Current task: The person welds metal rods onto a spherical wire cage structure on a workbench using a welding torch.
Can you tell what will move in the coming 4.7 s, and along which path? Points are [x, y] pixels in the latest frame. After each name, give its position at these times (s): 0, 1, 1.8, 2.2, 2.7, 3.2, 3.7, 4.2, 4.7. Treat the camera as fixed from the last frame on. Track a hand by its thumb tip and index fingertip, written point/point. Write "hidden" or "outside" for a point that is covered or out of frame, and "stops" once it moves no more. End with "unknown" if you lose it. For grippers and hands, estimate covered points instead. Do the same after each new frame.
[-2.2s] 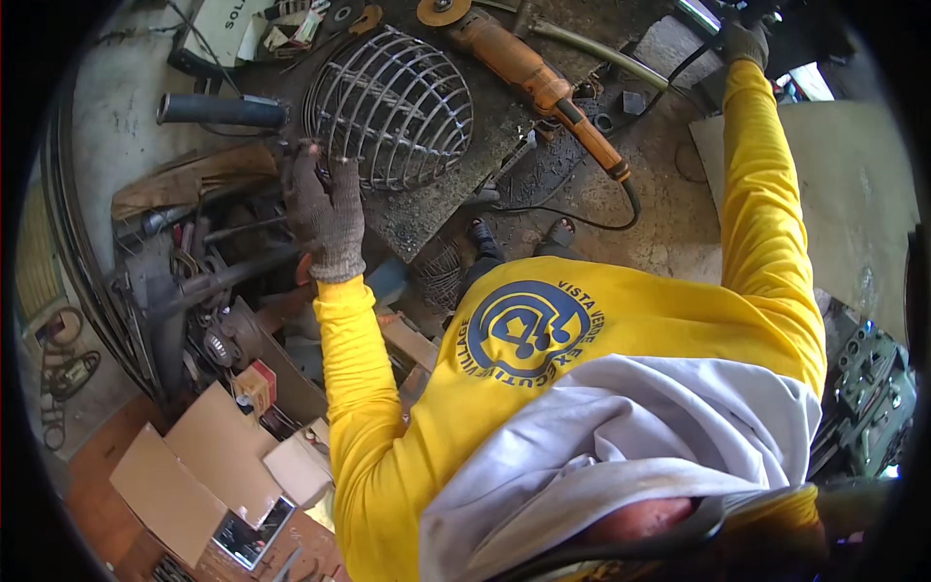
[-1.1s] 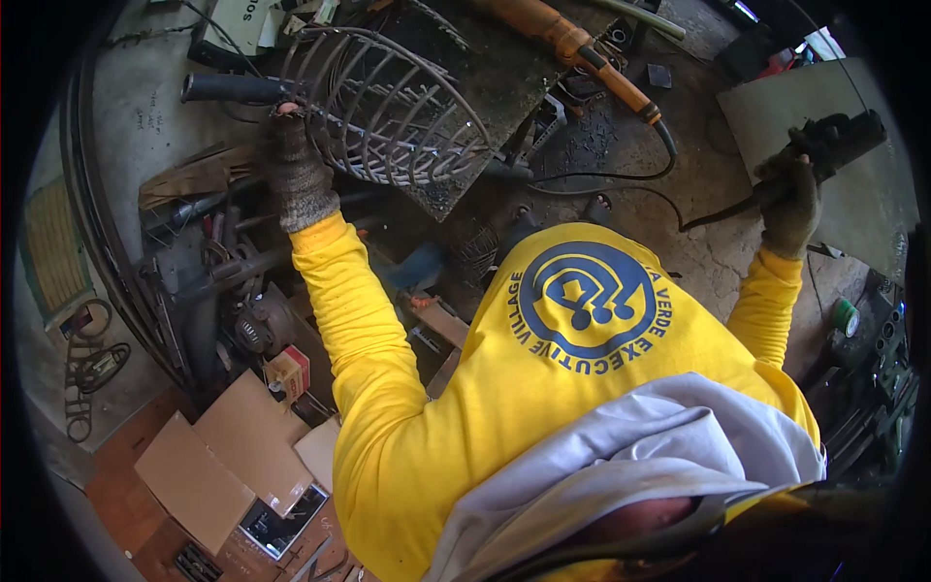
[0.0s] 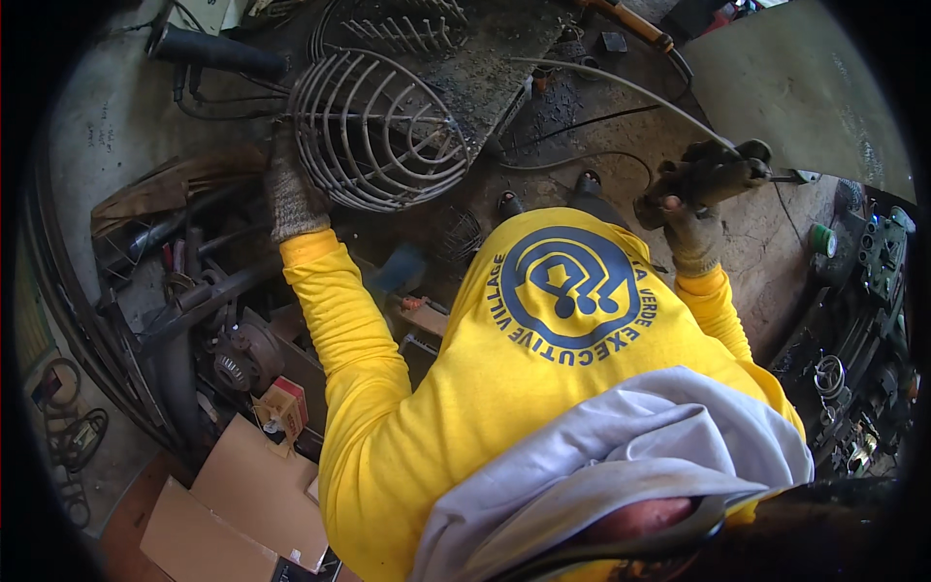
domed wire cage: [375, 129] [423, 146] [432, 139] [435, 136] [432, 138] [433, 136] [438, 134] [444, 128] [446, 127]
welding electrode holder with rod: [707, 178] [656, 137] [656, 144] [657, 144] [655, 140] [655, 142] [650, 89] [655, 70] [652, 65]
left hand: [275, 127]/[303, 117] [346, 132]/[338, 132] [356, 114]/[339, 119] [358, 111]/[340, 117] [356, 112]/[338, 118] [359, 109]/[340, 117] [365, 104]/[348, 108] [372, 96]/[354, 103] [378, 94]/[359, 99]
right hand: [668, 203]/[686, 161] [628, 166]/[627, 139] [632, 167]/[631, 146] [627, 171]/[630, 144] [634, 164]/[632, 139] [635, 167]/[632, 140] [637, 122]/[644, 98] [638, 105]/[651, 81] [634, 103]/[641, 81]

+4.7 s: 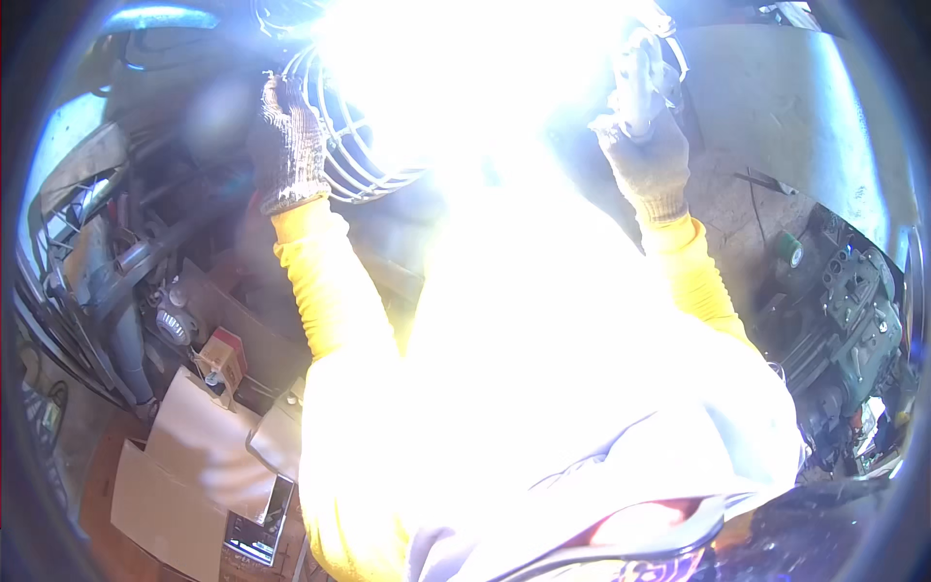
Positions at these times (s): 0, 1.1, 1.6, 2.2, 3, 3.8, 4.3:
welding electrode holder with rod: [640, 80] [658, 86] [656, 82] [652, 82] [664, 120] [640, 131] [636, 129]
right hand: [600, 120]/[620, 95] [617, 121]/[630, 99] [618, 115]/[633, 93] [608, 118]/[618, 98] [616, 141]/[625, 120] [598, 158]/[607, 132] [594, 157]/[603, 130]

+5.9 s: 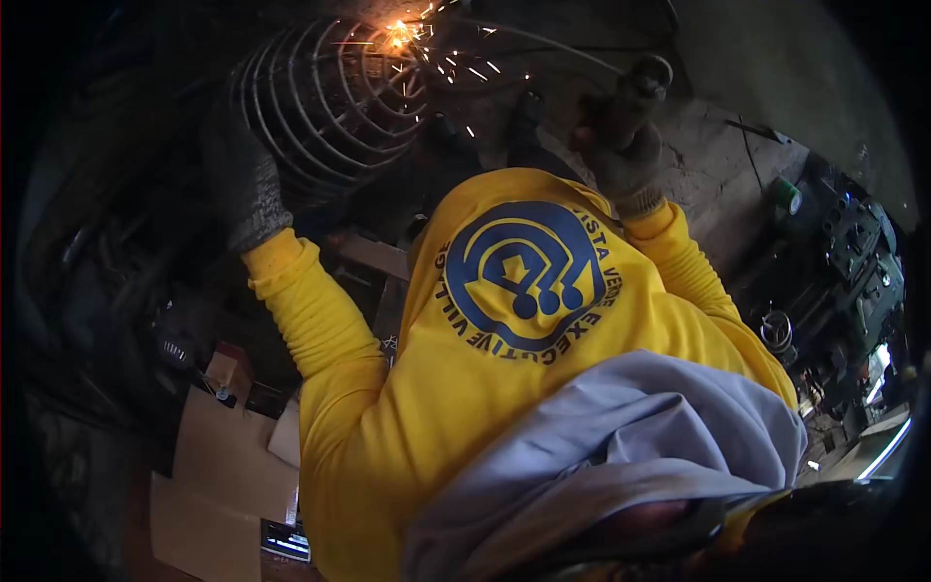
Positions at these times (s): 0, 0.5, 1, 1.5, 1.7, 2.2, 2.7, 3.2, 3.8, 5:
welding electrode holder with rod: [628, 105] [613, 74] [619, 103] [613, 107] [609, 109] [619, 76] [626, 100] [612, 110] [608, 110] [615, 103]
left hand: [246, 118]/[223, 102] [219, 112]/[215, 111] [228, 112]/[219, 107] [230, 107]/[219, 106] [230, 107]/[218, 106] [238, 107]/[230, 109] [229, 105]/[219, 105] stops

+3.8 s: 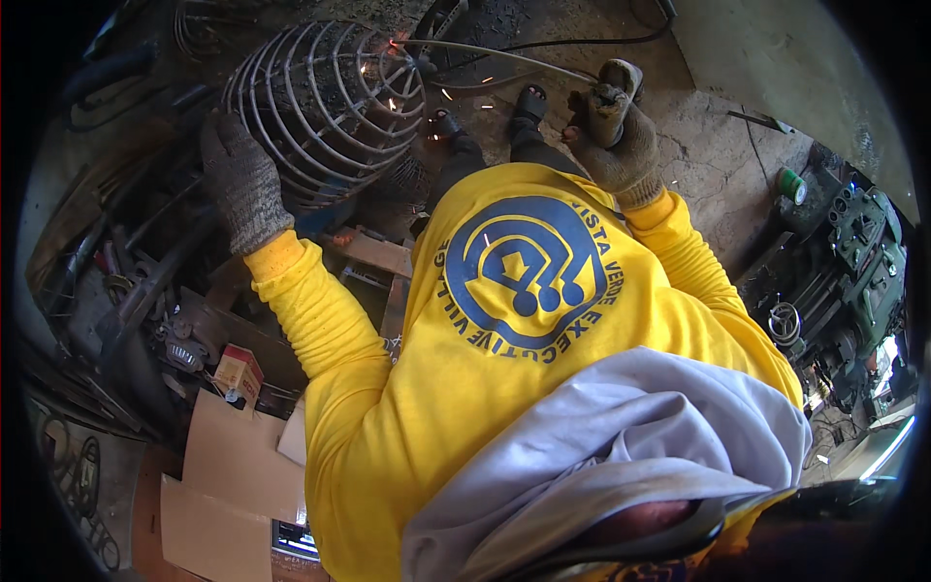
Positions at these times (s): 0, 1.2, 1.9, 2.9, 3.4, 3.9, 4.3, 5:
right hand: [570, 132]/[578, 98] [578, 126]/[585, 90] [574, 129]/[582, 94] [580, 132]/[578, 120] [574, 136]/[580, 109] [573, 138]/[581, 112] [570, 133]/[577, 109] [583, 131]/[590, 104]

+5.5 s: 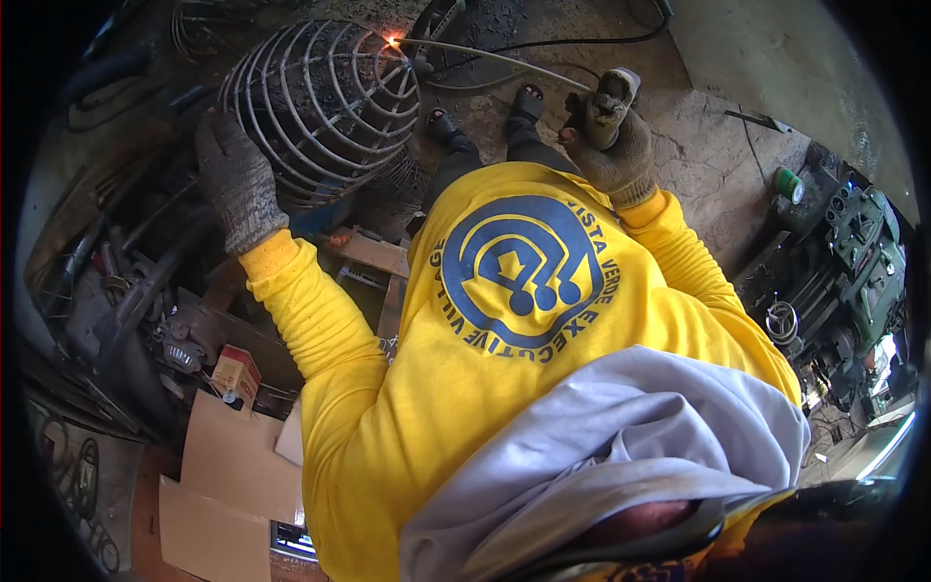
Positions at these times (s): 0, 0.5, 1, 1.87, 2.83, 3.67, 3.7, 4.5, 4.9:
welding electrode holder with rod: [605, 108] [603, 107] [605, 107] [625, 97] [612, 93] [621, 91] [621, 92] [610, 86] [616, 100]
right hand: [567, 134]/[574, 106] [566, 135]/[572, 104] [570, 132]/[576, 95] [577, 126]/[586, 93] [572, 127]/[577, 93] [581, 122]/[586, 90] [580, 122]/[585, 91] [568, 125]/[573, 95] [569, 126]/[577, 94]

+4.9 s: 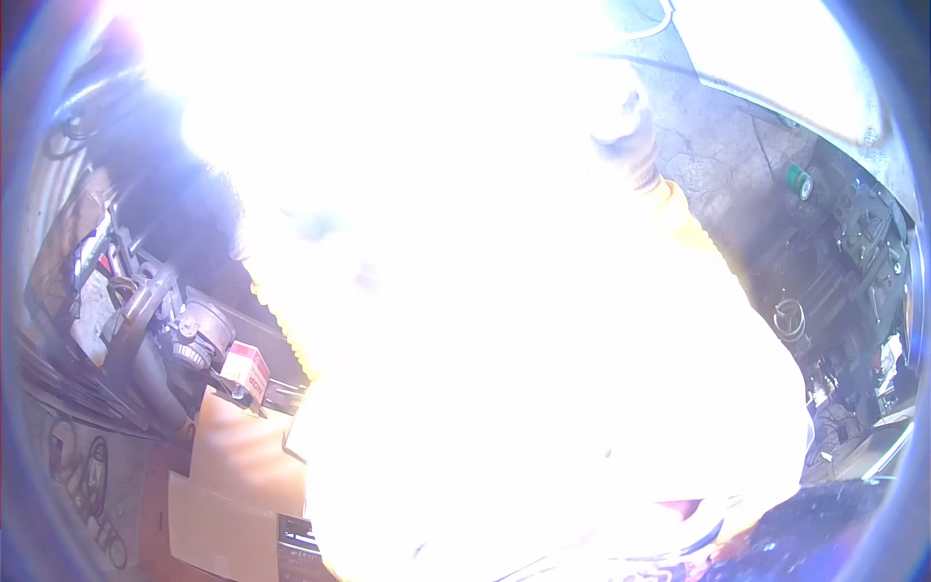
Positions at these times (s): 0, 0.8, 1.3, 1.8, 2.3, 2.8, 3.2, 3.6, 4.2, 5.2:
welding electrode holder with rod: [617, 96] [608, 98] [602, 100] [613, 93] [621, 96] [608, 94] [605, 95] [608, 63] [614, 90] [625, 92]
left hand: [225, 117]/[215, 116] [223, 118]/[213, 118] [233, 121]/[215, 115] [237, 119]/[223, 111] [228, 120]/[219, 113] [225, 117]/[216, 117] [226, 118]/[215, 117] [241, 127]/[227, 117] [227, 113]/[218, 113] [229, 116]/[220, 112]

